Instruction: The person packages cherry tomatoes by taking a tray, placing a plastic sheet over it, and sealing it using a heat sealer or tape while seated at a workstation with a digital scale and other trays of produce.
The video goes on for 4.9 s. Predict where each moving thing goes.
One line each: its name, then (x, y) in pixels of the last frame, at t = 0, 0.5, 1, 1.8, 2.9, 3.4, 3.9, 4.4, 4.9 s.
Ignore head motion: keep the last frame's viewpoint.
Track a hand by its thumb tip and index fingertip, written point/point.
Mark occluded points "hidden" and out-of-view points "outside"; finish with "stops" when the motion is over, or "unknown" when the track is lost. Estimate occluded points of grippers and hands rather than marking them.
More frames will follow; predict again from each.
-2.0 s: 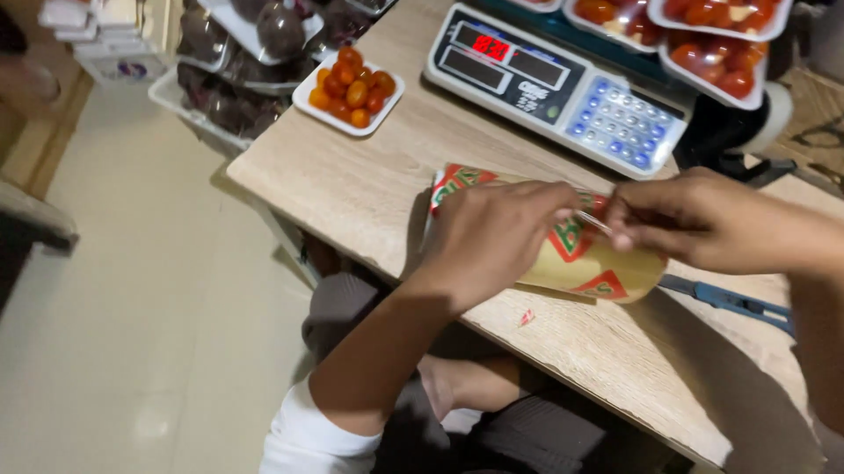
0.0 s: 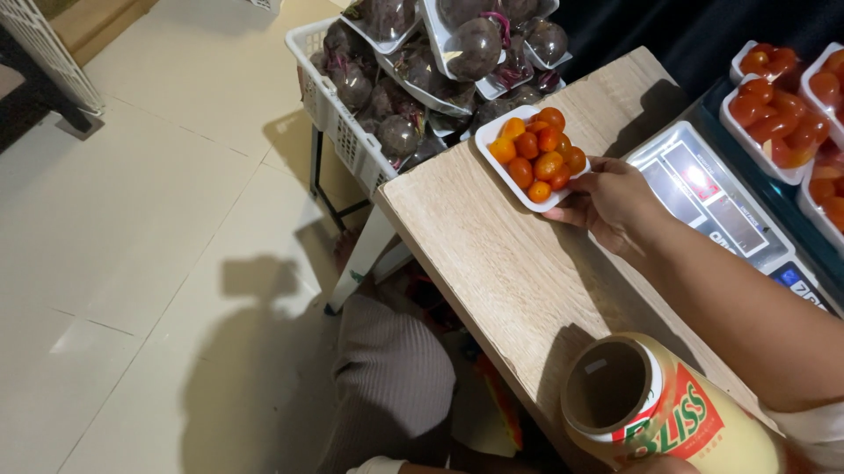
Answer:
white tray of red and orange cherry tomatoes: (531, 155) (535, 156) (601, 167) outside outside outside outside outside outside
yellow Bliss cling film roll: hidden hidden (693, 430) (715, 451) outside outside outside (701, 443) (700, 447)
right hand: (570, 181)/(570, 166) (574, 185)/(565, 168) (627, 204)/(612, 181) (834, 405)/(831, 362) (818, 404)/(815, 357) outside/(836, 376) (814, 413)/(801, 358) (835, 410)/(811, 353) outside/(810, 309)

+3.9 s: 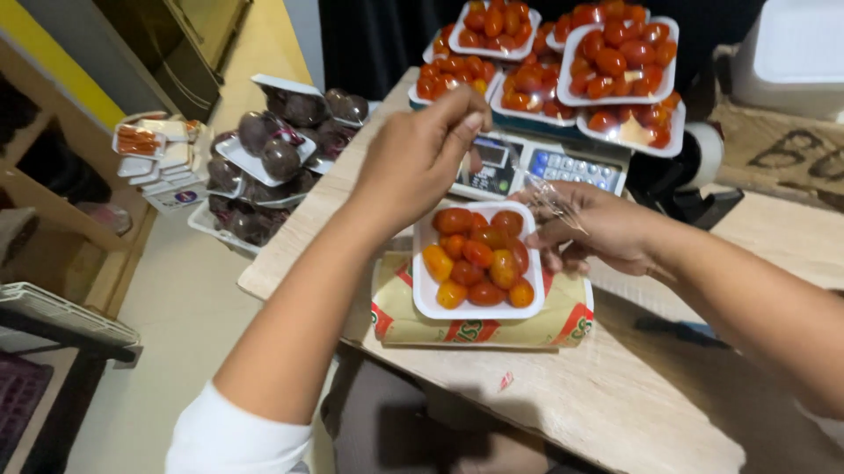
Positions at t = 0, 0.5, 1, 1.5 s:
left hand: (479, 122)/(484, 129) (470, 138)/(482, 157) stops
right hand: (528, 247)/(511, 216) (531, 237)/(509, 210) (505, 165)/(488, 184) (513, 158)/(509, 172)

